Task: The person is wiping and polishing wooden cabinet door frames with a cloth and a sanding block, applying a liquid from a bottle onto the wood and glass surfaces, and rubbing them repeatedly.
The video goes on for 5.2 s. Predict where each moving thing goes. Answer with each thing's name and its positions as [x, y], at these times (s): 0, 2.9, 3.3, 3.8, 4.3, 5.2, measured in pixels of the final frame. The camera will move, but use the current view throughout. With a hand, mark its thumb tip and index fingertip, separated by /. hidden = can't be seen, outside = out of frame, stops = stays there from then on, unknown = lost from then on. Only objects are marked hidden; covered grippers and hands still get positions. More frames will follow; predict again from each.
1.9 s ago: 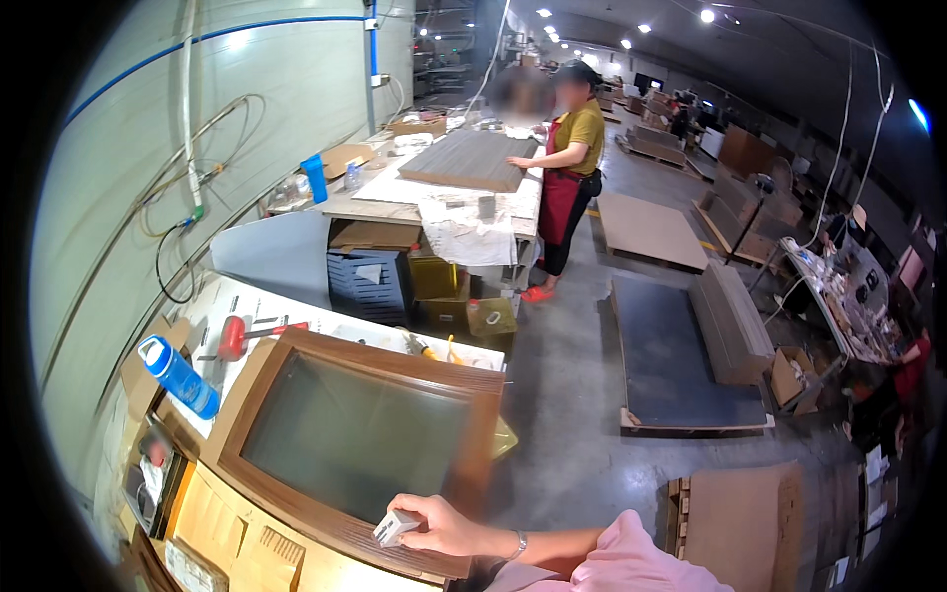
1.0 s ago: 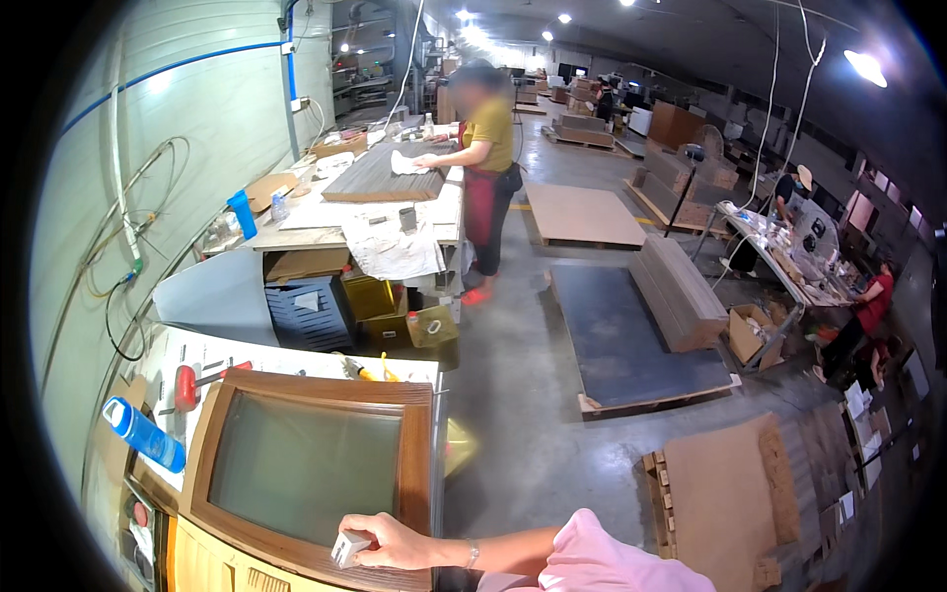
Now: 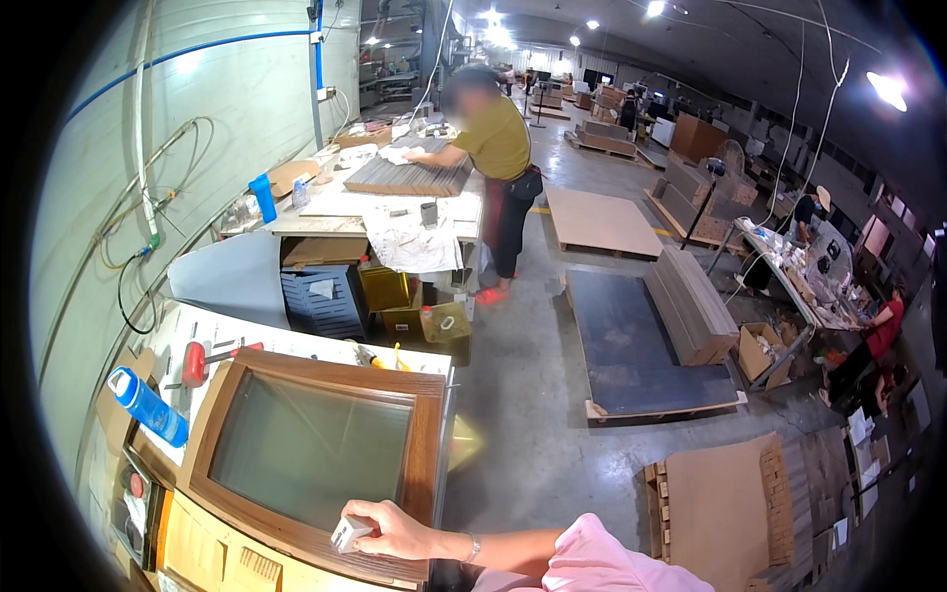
small grey block: [351, 533] [383, 558] [393, 505] [339, 554] hidden hidden
right hand: [356, 543]/[345, 527] [365, 551]/[353, 533] [382, 529]/[370, 513] outside/[314, 576] unknown

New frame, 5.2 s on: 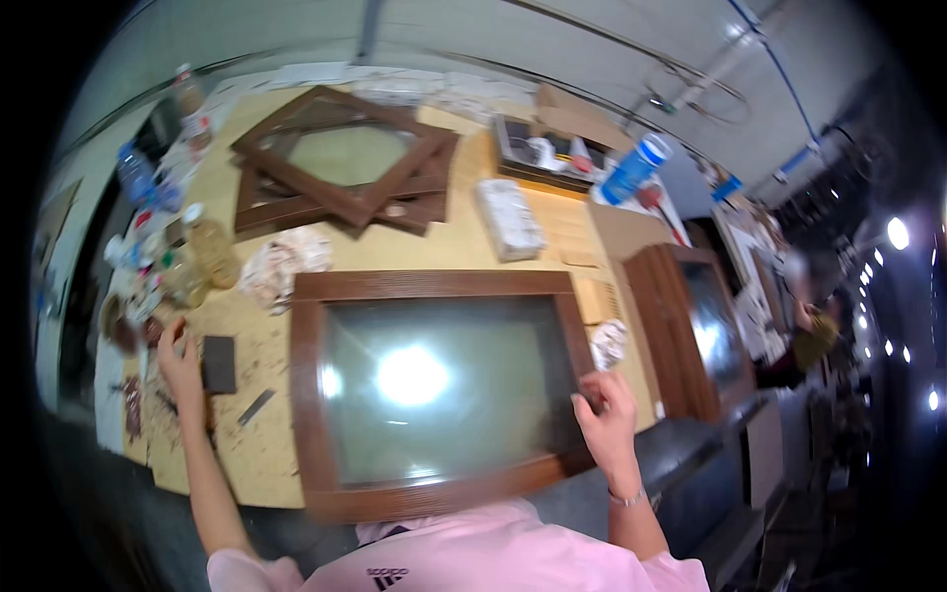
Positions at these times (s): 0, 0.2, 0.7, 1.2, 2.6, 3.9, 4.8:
white wiping cloth: [608, 343] [608, 343] [607, 366] [664, 431] [509, 295] [423, 310] [477, 342]
wooden cabinet door with glass pane: [441, 391] [476, 385] [476, 385] [476, 385] [492, 390] [457, 389] [458, 386]
left hand: [191, 335]/[183, 320] [281, 319]/[284, 312] [484, 381]/[490, 377] [612, 378]/[615, 365] [457, 314]/[478, 301] [437, 328]/[429, 310] [469, 404]/[475, 387]
right hand: [581, 398]/[587, 386] [610, 378]/[620, 363] [624, 363]/[623, 366] [724, 439]/[713, 439] [589, 433]/[586, 427] [571, 362]/[586, 364] [575, 359]/[589, 359]

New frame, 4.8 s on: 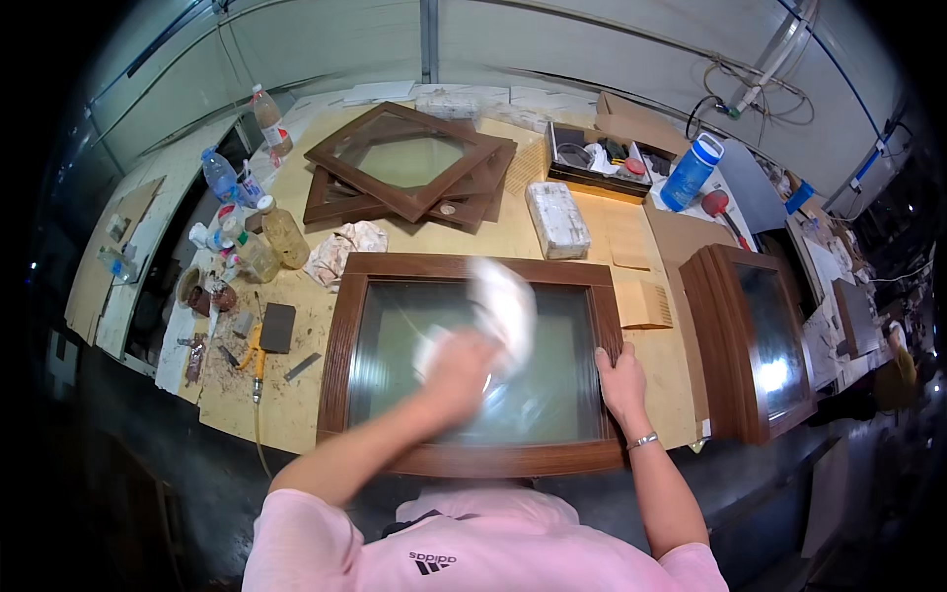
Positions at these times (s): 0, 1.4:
white wiping cloth: [488, 318] [467, 380]
left hand: [480, 379]/[488, 364] [439, 382]/[442, 373]
right hand: [600, 351]/[620, 354] [520, 366]/[529, 341]

